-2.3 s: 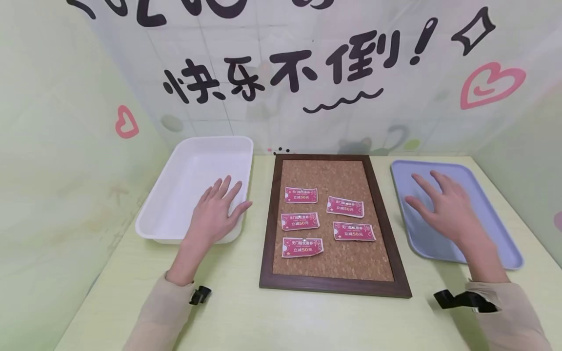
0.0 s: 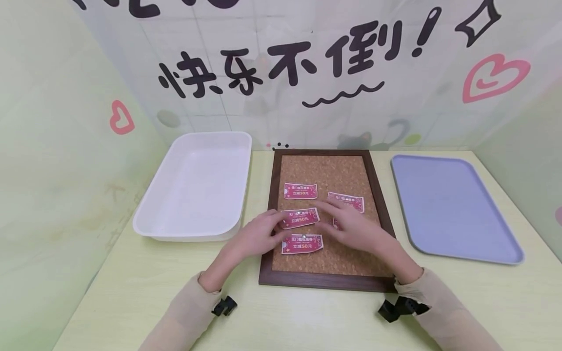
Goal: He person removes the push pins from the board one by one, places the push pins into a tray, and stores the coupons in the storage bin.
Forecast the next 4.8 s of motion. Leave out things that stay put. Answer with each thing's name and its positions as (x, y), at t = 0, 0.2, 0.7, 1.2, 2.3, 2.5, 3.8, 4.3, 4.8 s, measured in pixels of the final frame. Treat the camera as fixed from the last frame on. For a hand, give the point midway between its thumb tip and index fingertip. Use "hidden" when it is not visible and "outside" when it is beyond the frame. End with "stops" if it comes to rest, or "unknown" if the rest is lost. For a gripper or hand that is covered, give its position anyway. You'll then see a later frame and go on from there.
left hand: (293, 230) (292, 232) (291, 237) (289, 240) stops
right hand: (315, 215) (305, 228) (305, 240) (305, 239) (305, 239) (305, 240) (305, 239) (306, 239) (310, 233)

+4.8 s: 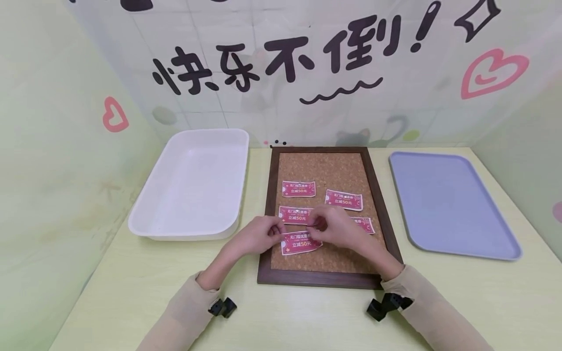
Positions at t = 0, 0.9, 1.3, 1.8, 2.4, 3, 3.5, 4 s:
pink coupon: (300, 243) (289, 220) (272, 203) (246, 185) (218, 180) (204, 187) (205, 196) (205, 196)
small metal push pin: (309, 229) (341, 193) (369, 180) (410, 172) (435, 177) (442, 191) (441, 199) (442, 199)
left hand: (284, 238) (272, 220) (253, 204) (228, 189) (201, 186) (188, 192) (189, 200) (189, 198)
right hand: (309, 231) (346, 197) (372, 183) (413, 173) (442, 176) (449, 190) (448, 197) (449, 195)

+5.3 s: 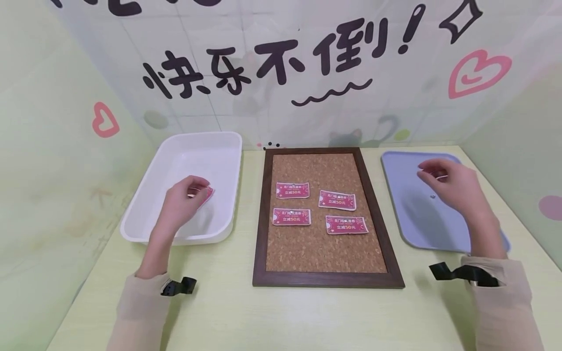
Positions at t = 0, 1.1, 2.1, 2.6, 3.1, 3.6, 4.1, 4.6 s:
left hand: (207, 188) (266, 206) (312, 220) (323, 222) (329, 223) (331, 227) stops
right hand: (423, 172) (360, 203) (350, 222) stops

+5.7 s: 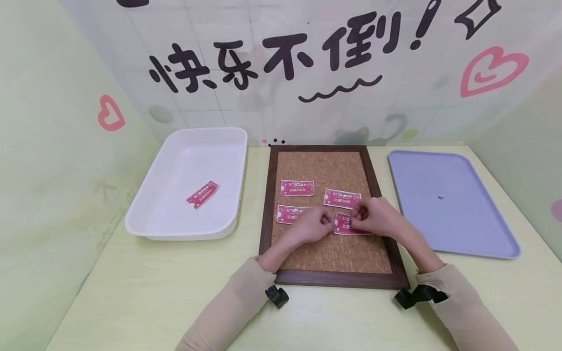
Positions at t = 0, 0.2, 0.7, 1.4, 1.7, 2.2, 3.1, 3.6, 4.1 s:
pink coupon: (350, 226) (349, 226) (352, 225) (347, 215) (339, 203) (322, 190) (282, 177) (254, 172) (228, 172)
small metal push pin: (351, 219) (352, 219) (354, 218) (371, 202) (381, 196) (390, 192) (415, 186) (428, 184) (443, 187)
left hand: (336, 227) (336, 227) (336, 227) (331, 218) (323, 208) (306, 197) (266, 187) (238, 184) (213, 183)
right hand: (356, 221) (356, 221) (359, 220) (377, 206) (385, 200) (395, 195) (421, 188) (435, 186) (449, 187)

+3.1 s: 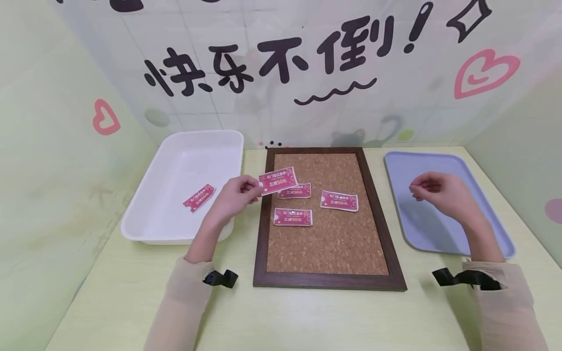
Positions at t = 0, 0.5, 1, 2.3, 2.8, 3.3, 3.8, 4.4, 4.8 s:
pink coupon: (278, 180) (250, 176) (224, 175) (210, 190) stops
small metal push pin: (410, 187) (423, 186) (437, 188) (444, 200) stops
left hand: (262, 189) (235, 187) (210, 186) (196, 198) (192, 196) (196, 186) (217, 182) (242, 185) (258, 190)
right hand: (416, 189) (429, 187) (443, 188) (449, 201) (450, 197) (445, 190) (434, 184) (418, 181) (400, 184)

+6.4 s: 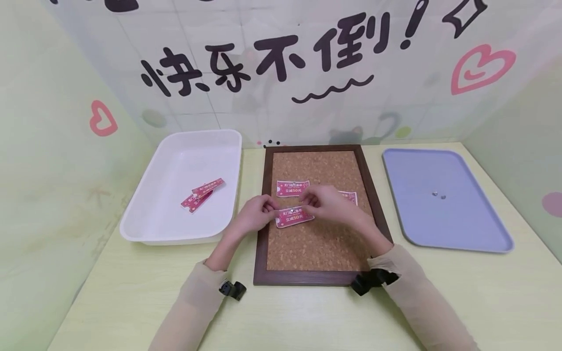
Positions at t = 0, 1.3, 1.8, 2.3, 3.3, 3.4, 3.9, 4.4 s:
small metal push pin: (292, 211) (292, 211) (291, 211) (291, 211) (292, 211) (292, 211) (296, 210) (308, 198)
right hand: (303, 206) (294, 213) (293, 214) (293, 214) (295, 213) (294, 213) (298, 212) (312, 202)

